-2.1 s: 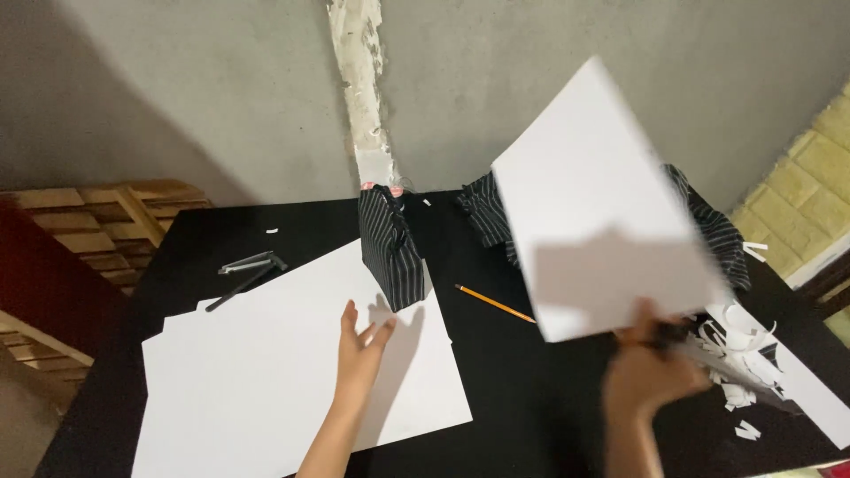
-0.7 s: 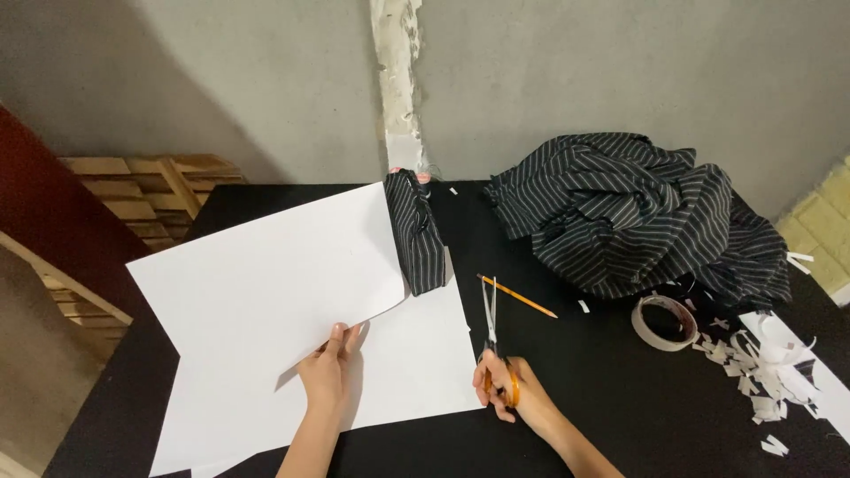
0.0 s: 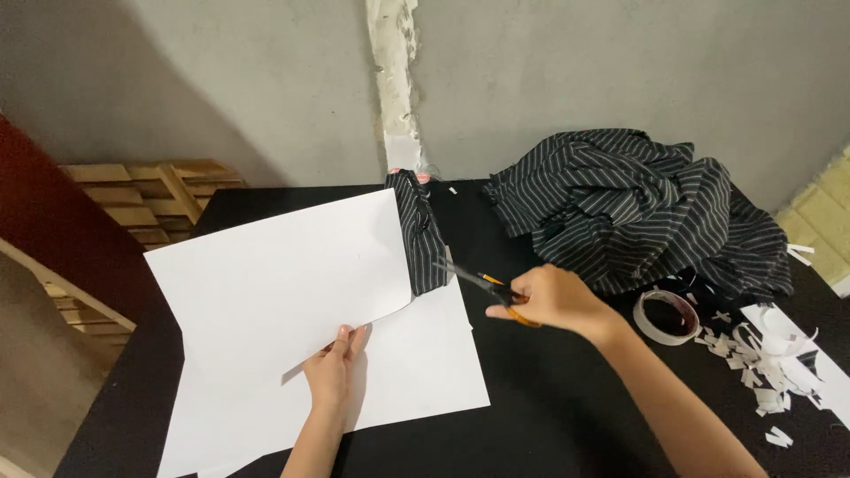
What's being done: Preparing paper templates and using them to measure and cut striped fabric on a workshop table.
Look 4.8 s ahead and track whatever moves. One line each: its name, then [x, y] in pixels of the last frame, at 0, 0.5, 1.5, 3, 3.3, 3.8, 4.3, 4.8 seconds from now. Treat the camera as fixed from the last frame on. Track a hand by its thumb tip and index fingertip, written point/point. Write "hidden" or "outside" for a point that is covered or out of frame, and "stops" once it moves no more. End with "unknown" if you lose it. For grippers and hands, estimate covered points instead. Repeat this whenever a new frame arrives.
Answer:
white paper sheet: [286, 283] [288, 281] [288, 282] [308, 190] [315, 207] stops
orange-handled scissors: [499, 292] [505, 301] [470, 291] [458, 327] [433, 330] [430, 341] stops
left hand: [344, 328]/[352, 329] [347, 326]/[351, 326] [345, 326]/[353, 326] [292, 285]/[291, 266] [302, 280]/[296, 314] [303, 281]/[308, 310] [301, 281]/[304, 315] [303, 282]/[302, 316]
right hand: [488, 315]/[538, 306] [500, 326]/[545, 311] [471, 313]/[514, 294] [447, 349]/[489, 366] [421, 345]/[444, 369] [416, 354]/[439, 376] [414, 355]/[445, 378] [413, 354]/[451, 377]

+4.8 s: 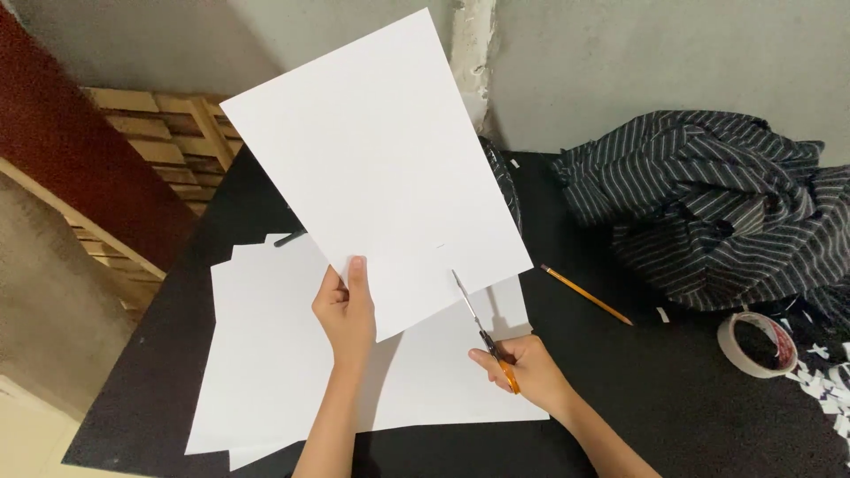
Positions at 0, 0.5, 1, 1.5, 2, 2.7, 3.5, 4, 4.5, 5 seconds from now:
white paper sheet: [380, 177] [379, 179] [393, 179] [400, 179] [398, 176] [426, 184] [437, 189] [509, 204] [612, 294] [596, 343]
orange-handled scissors: [487, 340] [487, 341] [491, 342] [493, 341] [492, 341] [497, 339] [501, 342] [524, 355] [568, 451] [576, 432]
left hand: [357, 260]/[354, 300] [357, 261]/[353, 301] [364, 262]/[359, 303] [369, 266]/[363, 305] [369, 266]/[352, 311] [386, 273]/[362, 316] [391, 273]/[368, 314] [462, 326]/[437, 385] [481, 298]/[466, 332] [492, 291]/[470, 326]
right hand: [470, 352]/[514, 386] [469, 355]/[510, 387] [473, 355]/[506, 390] [476, 354]/[509, 388] [474, 354]/[509, 389] [477, 351]/[518, 385] [481, 350]/[510, 388] [500, 352]/[516, 403] outside [577, 434]/outside

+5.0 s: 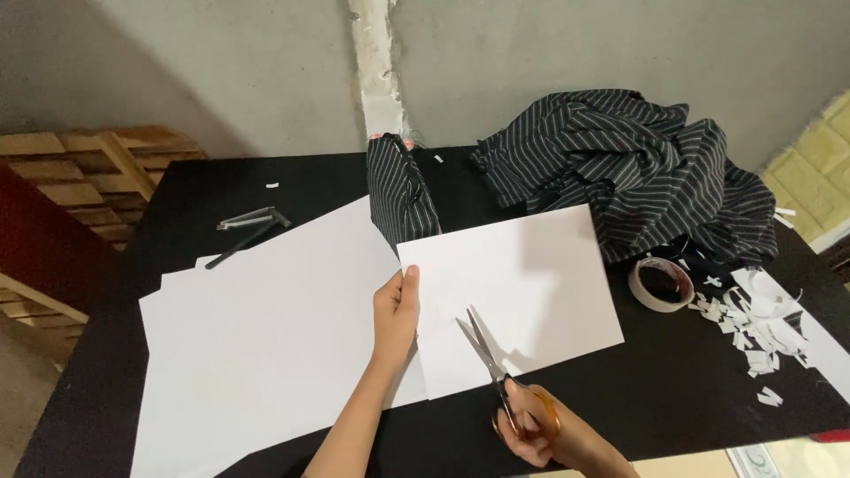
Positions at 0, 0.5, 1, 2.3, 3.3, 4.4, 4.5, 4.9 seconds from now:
white paper sheet: [511, 300] [526, 285] [558, 224] [549, 245] [562, 282] [578, 273] stops
orange-handled scissors: [502, 381] [514, 384] [533, 359] [531, 348] [544, 380] [550, 381] stops
left hand: [415, 269]/[399, 306] [412, 267]/[398, 303] [453, 290]/[447, 318] [478, 307]/[482, 315] [453, 293]/[436, 327] [449, 291]/[435, 324] stops
right hand: [502, 382]/[545, 429] [517, 385]/[540, 421] [531, 368]/[528, 417] [520, 349]/[518, 391] [550, 387]/[555, 434] [541, 399]/[570, 428] [541, 404]/[567, 427] [544, 405]/[557, 425]

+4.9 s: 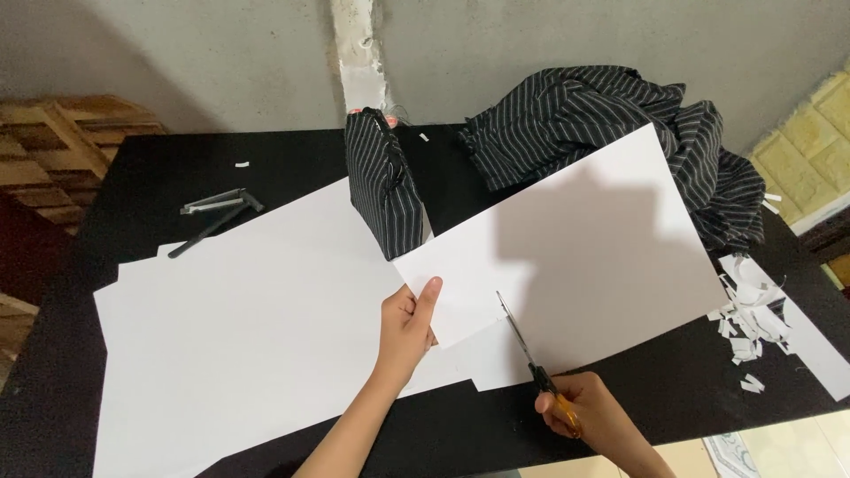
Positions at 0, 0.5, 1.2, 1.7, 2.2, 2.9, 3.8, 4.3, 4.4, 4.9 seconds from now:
white paper sheet: [568, 268] [541, 290] [519, 291] [538, 304] [533, 302] [536, 303] [554, 312] [552, 314] [557, 318] [569, 320]
orange-handled scissors: [539, 374] [531, 380] [519, 375] [515, 368] [514, 367] [513, 359] [518, 353] [517, 350] [518, 348] [516, 338]
left hand: [436, 283]/[413, 319] [436, 283]/[416, 317] [431, 280]/[406, 317] [443, 286]/[416, 321] [443, 286]/[419, 321] [448, 289]/[420, 322] [458, 296]/[434, 326] [461, 297]/[442, 324] [463, 299]/[448, 322] [465, 300]/[433, 327]
right hand: [532, 398]/[545, 418] [524, 398]/[526, 417] [511, 389]/[531, 424] [504, 380]/[526, 410] [517, 386]/[507, 405] [499, 369]/[527, 402] [508, 363]/[529, 398] [501, 360]/[519, 391] [499, 353]/[526, 390] [514, 359]/[513, 378]

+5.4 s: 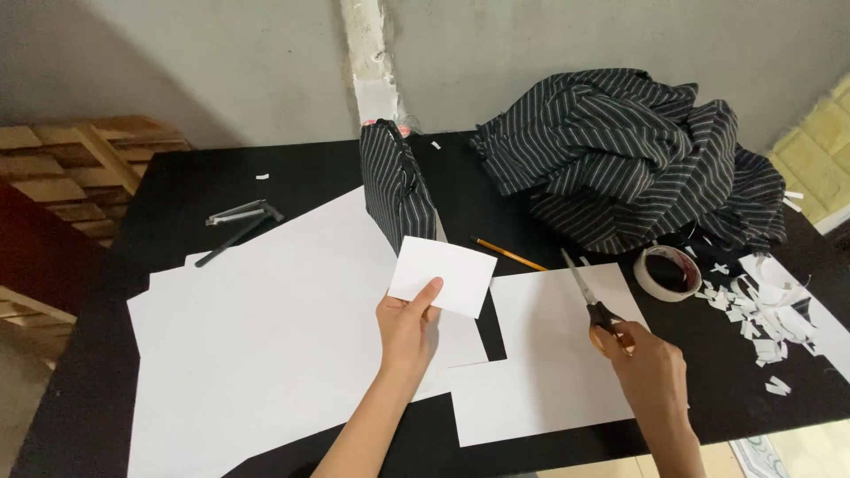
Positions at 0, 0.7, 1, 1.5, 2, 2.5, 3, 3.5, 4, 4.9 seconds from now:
small white paper rectangle: [444, 276] [522, 251] [437, 266] [417, 243] [419, 240] [419, 242] [432, 249] [424, 265] [423, 262] [434, 303]
left hand: [439, 281]/[433, 267] [406, 272]/[397, 258] [423, 278]/[425, 281] [397, 248]/[394, 253] [389, 248]/[393, 249] [389, 250]/[393, 252] [398, 262]/[403, 262] [406, 283]/[413, 277] [402, 274]/[410, 266] [417, 274]/[415, 268]
right hand: [598, 333]/[609, 334] [540, 251]/[558, 207] [448, 229]/[441, 234] [448, 237]/[445, 237] [446, 238]/[442, 242] [446, 241]/[442, 243] [443, 252]/[444, 251] [441, 275]/[436, 271] [445, 262]/[442, 255] [441, 265]/[436, 256]

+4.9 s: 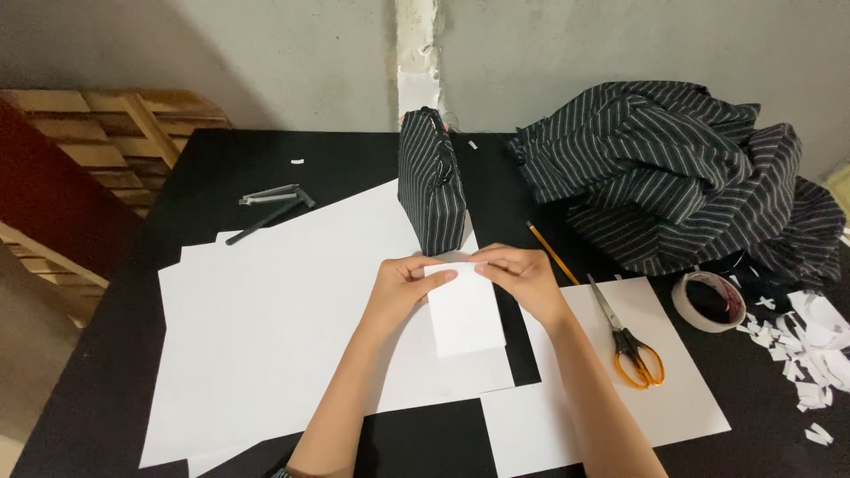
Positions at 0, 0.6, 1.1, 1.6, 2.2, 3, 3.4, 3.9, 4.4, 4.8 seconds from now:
small white paper rectangle: [465, 308] [467, 302] [458, 302] [464, 278] [467, 300] [465, 267] [453, 237] [449, 244] [449, 254] [445, 276]
left hand: [450, 276]/[448, 270] [451, 263]/[450, 265] [437, 265]/[437, 263] [437, 261]/[427, 261] [448, 275]/[447, 270] [458, 247]/[451, 240] [426, 241]/[424, 239] [423, 243]/[420, 244] [423, 255]/[419, 258] [413, 273]/[410, 272]
right hand: [475, 270]/[471, 260] [476, 265]/[467, 255] [535, 275]/[521, 282] [594, 378]/[617, 328] [687, 196]/[730, 138] [491, 261]/[492, 262] [476, 233]/[476, 233] [476, 239]/[474, 238] [531, 195]/[531, 193] [655, 140]/[663, 151]

